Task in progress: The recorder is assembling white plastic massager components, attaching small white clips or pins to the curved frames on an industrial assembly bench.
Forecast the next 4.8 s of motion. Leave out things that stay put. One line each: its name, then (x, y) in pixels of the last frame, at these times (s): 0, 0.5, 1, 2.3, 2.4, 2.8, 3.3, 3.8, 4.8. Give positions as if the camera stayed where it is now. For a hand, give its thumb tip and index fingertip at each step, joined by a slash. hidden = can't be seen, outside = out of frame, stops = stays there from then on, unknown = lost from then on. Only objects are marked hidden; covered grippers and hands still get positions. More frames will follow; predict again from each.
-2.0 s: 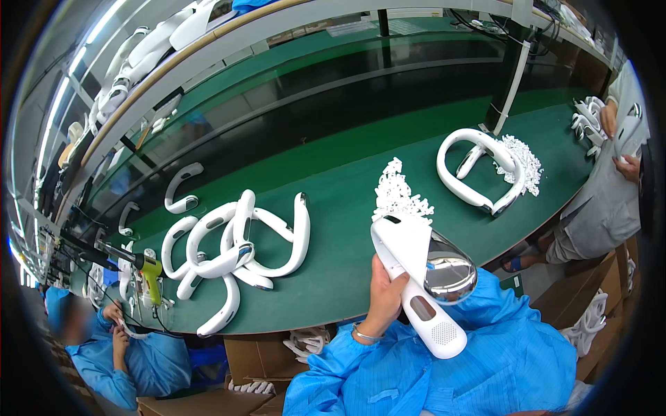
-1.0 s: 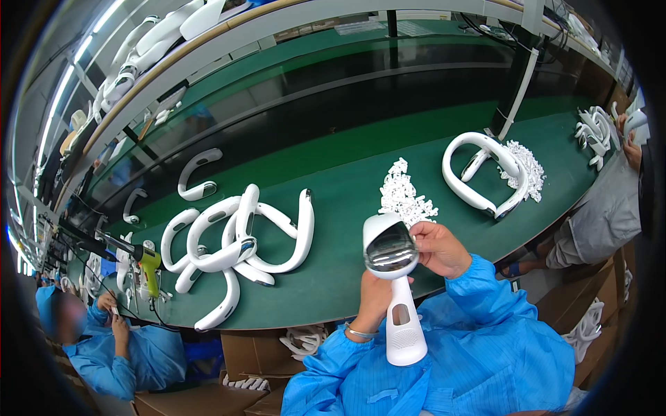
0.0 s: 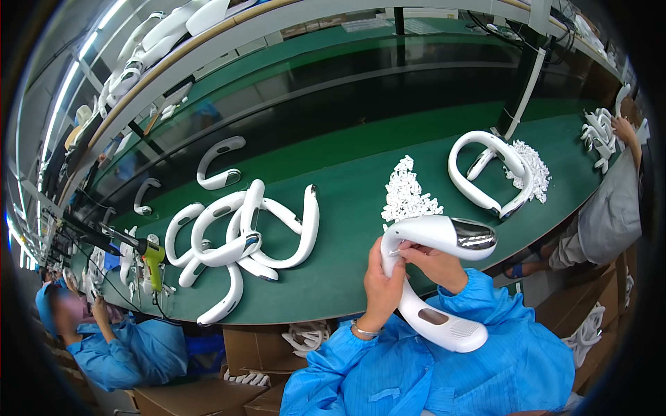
white U-shaped neck massager: (416, 265) (430, 277) (385, 279) (422, 271) (427, 272) (439, 271) (422, 262) (394, 266) (396, 263)
left hand: (400, 258)/(387, 237) (402, 260)/(403, 248) (402, 289)/(406, 282) (424, 277)/(414, 254) (423, 277)/(412, 251) (417, 271)/(411, 248) (411, 266)/(418, 257) (402, 264)/(411, 257) (394, 266)/(390, 255)
right hand: (404, 253)/(402, 240) (413, 256)/(406, 242) (415, 251)/(414, 236) (428, 267)/(424, 260) (426, 272)/(422, 262) (429, 270)/(424, 256) (423, 259)/(421, 244) (427, 260)/(424, 247) (435, 249)/(438, 244)

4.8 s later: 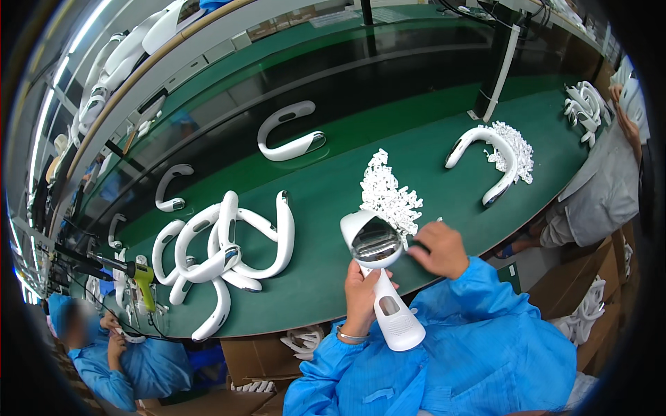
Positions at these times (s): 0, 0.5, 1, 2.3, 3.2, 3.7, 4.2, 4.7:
white U-shaped neck massager: (379, 262) (383, 263) (396, 275) (443, 279) (438, 278) (551, 150) (563, 124) (561, 121)
white U-shaped neck massager: (279, 133) (279, 133) (279, 133) (279, 133) (279, 133) (279, 133) (395, 85) (373, 100)
left hand: (377, 266)/(372, 254) (392, 266)/(389, 254) (408, 279)/(394, 257) (411, 281)/(395, 254) (409, 268)/(399, 246) (400, 143)/(382, 124) (370, 111)/(369, 118) (363, 147)/(363, 147)
right hand: (419, 244)/(421, 238) (411, 255)/(408, 256) (403, 268)/(402, 272) (419, 282)/(419, 260) (419, 272)/(417, 245) (548, 170)/(539, 169) (570, 146)/(569, 153) (441, 230)/(437, 218)

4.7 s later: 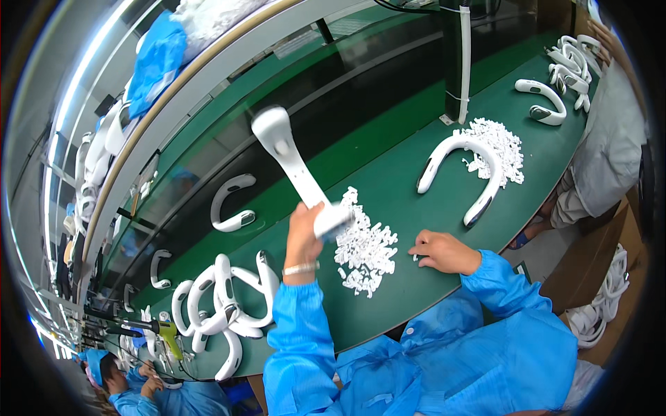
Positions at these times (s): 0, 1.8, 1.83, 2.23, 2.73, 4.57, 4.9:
white U-shaped neck massager: (300, 172) (401, 309) (401, 310) (403, 323) (405, 318) (530, 103) (530, 103)
white U-shaped neck massager: (225, 204) (225, 204) (225, 204) (225, 204) (225, 204) (329, 259) (349, 269)
left hand: (324, 199)/(327, 195) (366, 312)/(353, 291) (364, 313)/(350, 291) (362, 315)/(354, 295) (370, 304)/(371, 290) (327, 283)/(320, 265) (344, 292)/(339, 271)
right hand: (423, 262)/(416, 252) (366, 301)/(361, 273) (365, 301)/(361, 273) (363, 308)/(356, 282) (373, 304)/(364, 290) (394, 247)/(390, 243) (407, 233)/(402, 227)

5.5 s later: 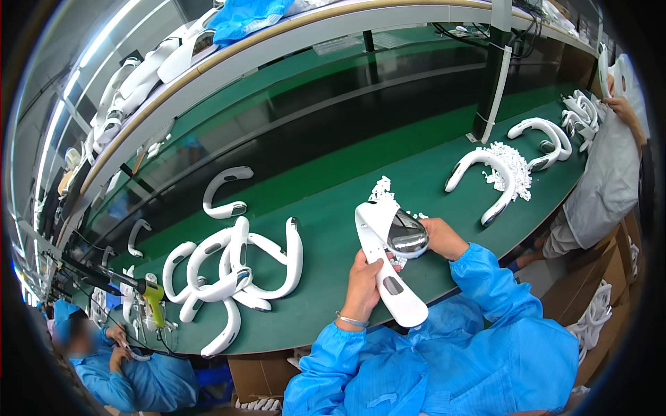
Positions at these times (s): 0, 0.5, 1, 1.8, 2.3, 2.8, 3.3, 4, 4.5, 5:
white U-shaped neck massager: (387, 250) (397, 246) (431, 273) (430, 268) (455, 162) (484, 155) stops
white U-shaped neck massager: (218, 193) (218, 193) (218, 193) (218, 193) (218, 193) (218, 193) (280, 163) (286, 285) (346, 281) (364, 282)
left hand: (382, 259)/(379, 244) (391, 262)/(388, 247) (393, 269)/(383, 250) (394, 256)/(393, 240) (429, 170)/(421, 159) (322, 169)/(309, 162) (276, 178)/(275, 178) (333, 263)/(334, 256) (357, 283)/(348, 266) (365, 283)/(357, 265)
right hand: (412, 241)/(406, 232) (399, 261)/(393, 249) (401, 265)/(397, 251) (422, 266)/(411, 248) (476, 223)/(481, 199) (487, 181)/(493, 174) (425, 223)/(421, 211) (420, 210)/(415, 209) (371, 263)/(360, 259) (370, 279)/(366, 273)

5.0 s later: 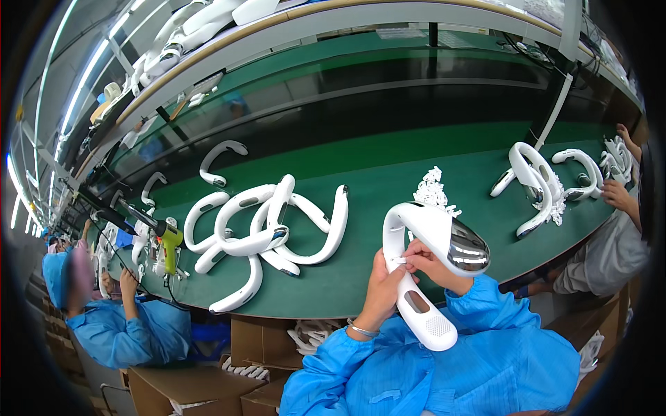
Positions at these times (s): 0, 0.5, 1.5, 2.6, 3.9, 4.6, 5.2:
white U-shaped neck massager: (421, 258) (448, 283) (461, 294) (541, 168) (505, 152) stops
white U-shaped neck massager: (214, 163) (214, 163) (214, 163) (214, 163) (276, 148) (449, 242) (467, 289)
left hand: (404, 266)/(399, 246) (410, 275)/(400, 251) (419, 278)/(413, 254) (461, 202)/(452, 178) (255, 156)/(252, 155) (412, 250)/(407, 237) (425, 284)/(416, 260)
right hand: (410, 262)/(407, 255) (422, 269)/(418, 251) (426, 281)/(418, 264) (549, 198)/(553, 189) (464, 240)/(466, 226) (439, 257)/(434, 248) (429, 285)/(428, 266)

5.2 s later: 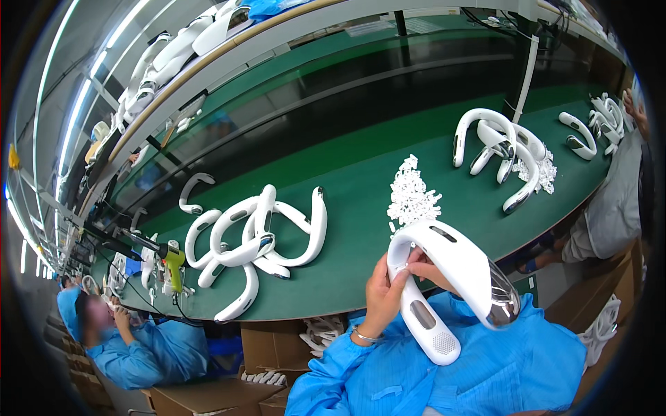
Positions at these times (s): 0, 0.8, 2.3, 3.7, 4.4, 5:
white U-shaped neck massager: (439, 272) (430, 272) (490, 154) stops
white U-shaped neck massager: (229, 238) (229, 238) (232, 239) (426, 255) (431, 277) (416, 252)
left hand: (406, 272)/(396, 249) (399, 261)/(396, 245) (218, 243)/(205, 253) (412, 262)/(404, 237) (404, 263)/(404, 244) (403, 246)/(404, 235)
right hand: (411, 272)/(408, 253) (407, 262)/(399, 249) (440, 194)/(432, 185) (422, 255)/(416, 243) (417, 251)/(414, 239) (411, 247)/(405, 232)

